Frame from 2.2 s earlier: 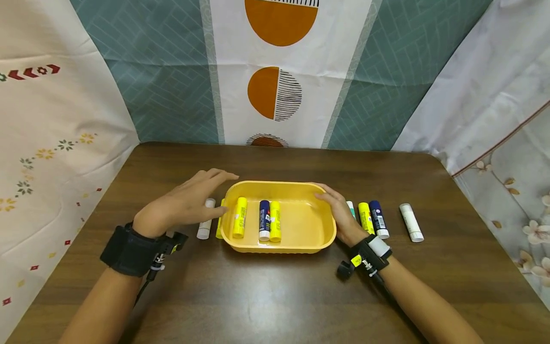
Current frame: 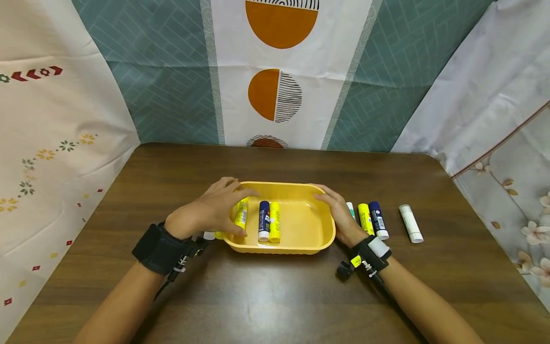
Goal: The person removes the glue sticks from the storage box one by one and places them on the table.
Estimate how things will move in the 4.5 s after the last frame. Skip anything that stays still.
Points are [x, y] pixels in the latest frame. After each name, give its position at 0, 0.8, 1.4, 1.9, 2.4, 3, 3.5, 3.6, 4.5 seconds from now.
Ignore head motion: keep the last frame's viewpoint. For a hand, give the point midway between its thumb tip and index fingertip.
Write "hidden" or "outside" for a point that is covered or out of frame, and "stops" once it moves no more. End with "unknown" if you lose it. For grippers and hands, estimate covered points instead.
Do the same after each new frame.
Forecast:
yellow glue stick: [242, 215] [195, 208] [199, 215] [200, 217] [203, 213] stops
dark blue glue stick: [264, 221] [264, 221] [264, 221] [264, 221] [264, 221] [264, 221] [264, 221] [264, 221] [254, 212]
left hand: [250, 216] [207, 209] [211, 216] [215, 212] [233, 198] [271, 221] [271, 224] [270, 224] [261, 216]

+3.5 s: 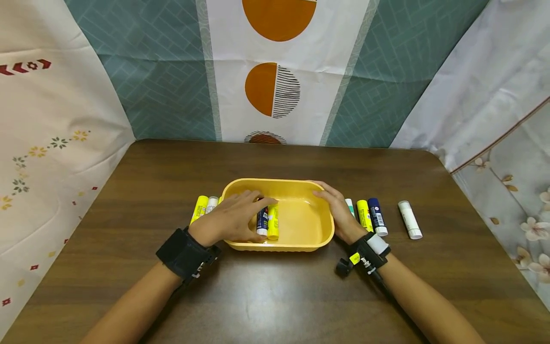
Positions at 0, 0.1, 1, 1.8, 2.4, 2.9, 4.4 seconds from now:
dark blue glue stick: [262, 219] [262, 219] [252, 210] [228, 196] [195, 196] [180, 208] [190, 227]
left hand: [269, 222] [268, 222] [259, 214] [236, 197] [204, 196] [192, 206] [223, 196]

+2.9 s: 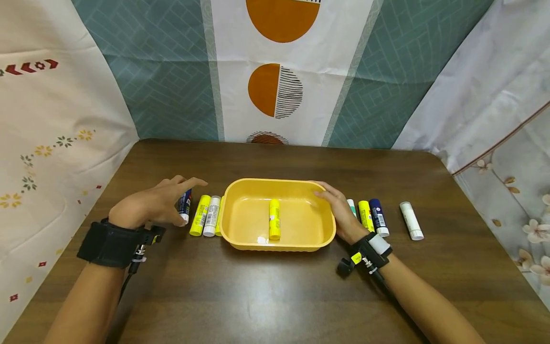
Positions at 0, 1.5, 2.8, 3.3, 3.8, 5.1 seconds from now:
dark blue glue stick: [184, 206] [197, 222] stops
yellow glue stick: [274, 219] [274, 219] [273, 220] [233, 200] [181, 201] [178, 217]
left hand: [195, 205] [225, 196] [277, 222] [234, 204] [187, 206] [189, 214]

